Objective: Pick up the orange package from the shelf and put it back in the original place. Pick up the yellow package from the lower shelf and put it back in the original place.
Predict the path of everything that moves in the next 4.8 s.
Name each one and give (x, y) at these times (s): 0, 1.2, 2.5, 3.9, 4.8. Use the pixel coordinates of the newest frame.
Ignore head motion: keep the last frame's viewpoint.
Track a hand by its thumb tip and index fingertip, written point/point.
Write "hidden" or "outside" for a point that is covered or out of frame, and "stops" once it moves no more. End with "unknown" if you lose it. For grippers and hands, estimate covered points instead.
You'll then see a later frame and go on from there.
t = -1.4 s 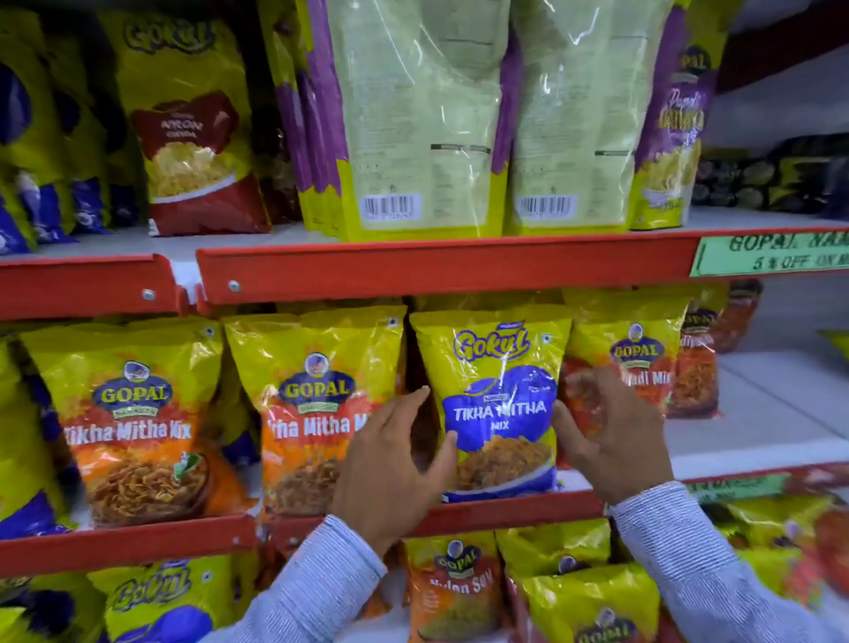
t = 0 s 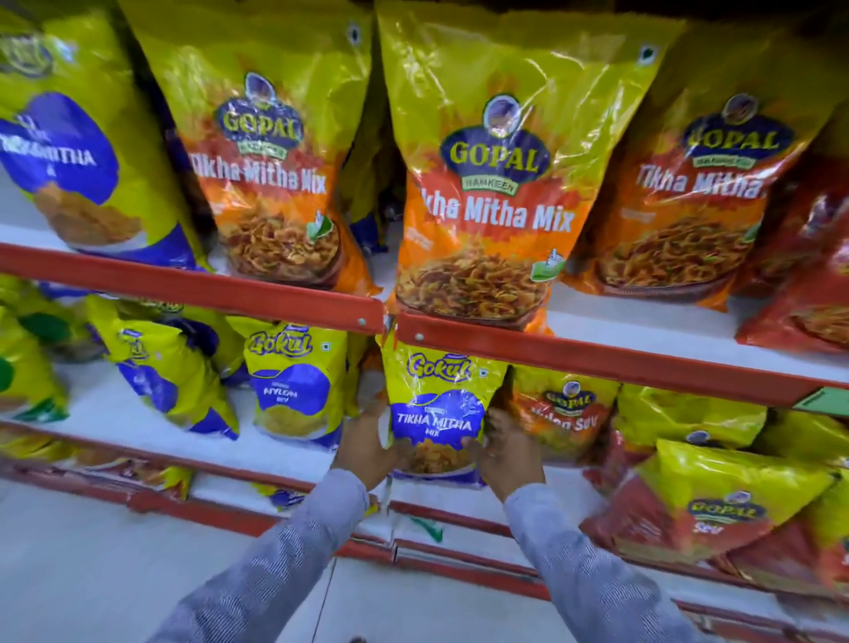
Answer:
orange and yellow Gopal Tikha Mitha Mix packet: (263, 152) (275, 173) (714, 220) (758, 215) (734, 235)
left hand: (415, 443)/(405, 411) (248, 253)/(232, 199) (712, 291)/(661, 252) (604, 309)/(638, 232) (413, 479)/(404, 428)
right hand: (462, 440)/(474, 420) (289, 253)/(309, 197) (753, 289)/(768, 267) (706, 297)/(778, 203) (463, 487)/(467, 435)

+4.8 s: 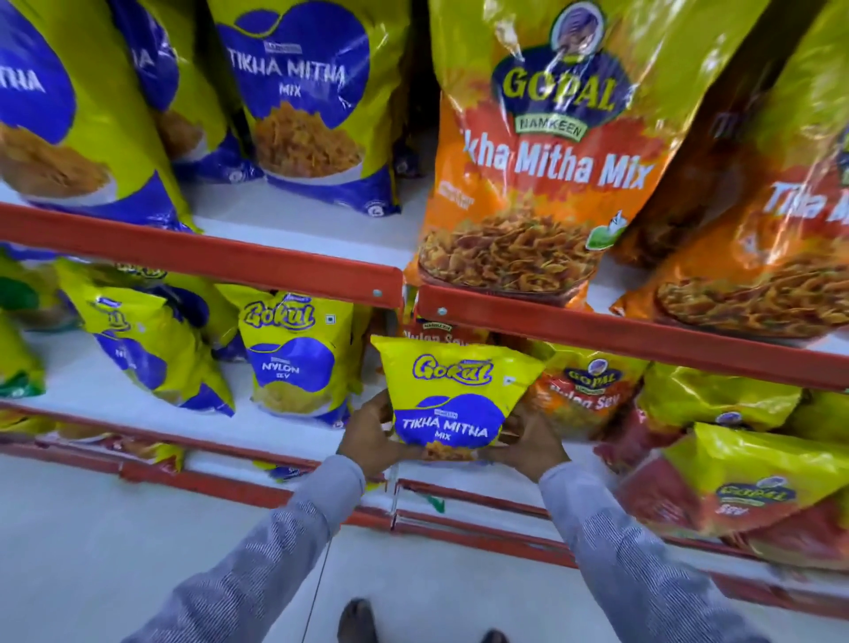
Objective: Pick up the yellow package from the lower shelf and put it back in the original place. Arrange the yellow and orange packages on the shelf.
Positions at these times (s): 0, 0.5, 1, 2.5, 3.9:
yellow and blue Gokul Tikha Mitha Mix packet: (448, 400) (427, 264) (190, 71) (272, 81) (331, 49)
orange and yellow Gopal Tikha Mitha Mix packet: (783, 212) (783, 212) (783, 212) (783, 212) (800, 191)
left hand: (428, 461)/(417, 407) (379, 384)/(363, 318) (146, 201)/(163, 158) (282, 180)/(261, 90) (779, 263)/(817, 162)
right hand: (478, 467)/(482, 414) (488, 398)/(498, 323) (250, 197)/(276, 144) (416, 161)/(452, 46) outside

